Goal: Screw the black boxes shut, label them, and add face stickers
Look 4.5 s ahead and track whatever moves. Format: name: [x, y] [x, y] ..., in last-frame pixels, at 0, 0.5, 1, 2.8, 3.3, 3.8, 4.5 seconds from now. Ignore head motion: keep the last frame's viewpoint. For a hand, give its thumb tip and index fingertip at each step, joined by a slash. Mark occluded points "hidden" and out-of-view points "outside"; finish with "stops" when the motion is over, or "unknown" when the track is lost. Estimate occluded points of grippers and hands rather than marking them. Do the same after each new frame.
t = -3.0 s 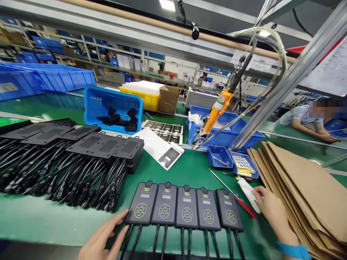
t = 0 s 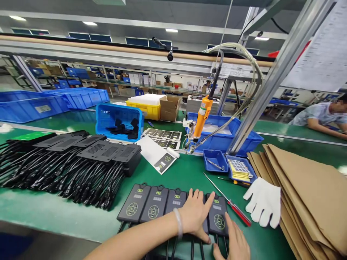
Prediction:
black box with face sticker: [134, 203] [134, 203] [134, 203] [172, 209] [180, 217] [190, 228] [182, 235]
black box with face sticker: [155, 205] [155, 205] [158, 211] [178, 206] [186, 213] [195, 221] [185, 227]
black box with face sticker: [175, 203] [177, 215] [182, 210] [183, 202] [188, 206] [195, 212] [188, 219]
black box with face sticker: [196, 211] [193, 208] [189, 206] [187, 196] [192, 200] [199, 206] [190, 211]
black box with face sticker: [218, 214] [206, 209] [193, 202] [192, 193] [195, 196] [199, 199] [193, 205]
left hand: [215, 256]/[214, 192] [188, 256]/[191, 186] [162, 247]/[175, 183] [174, 186]/[174, 184] unknown

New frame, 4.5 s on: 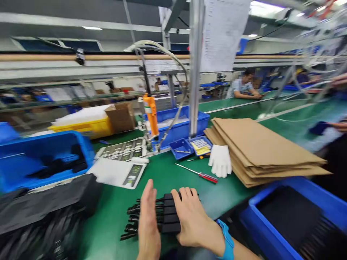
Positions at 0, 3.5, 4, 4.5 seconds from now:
stack of black boxes with cables: hidden [117, 202] [166, 181] [166, 181]
right hand: [182, 234]/[173, 195] [110, 192]/[115, 197] unknown

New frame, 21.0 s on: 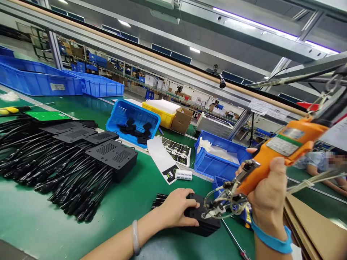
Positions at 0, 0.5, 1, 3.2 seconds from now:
orange electric screwdriver: [277, 154] [268, 166] [286, 132] hidden
right hand: [282, 155]/[250, 150] [264, 175]/[242, 166] [297, 135]/[256, 132] unknown

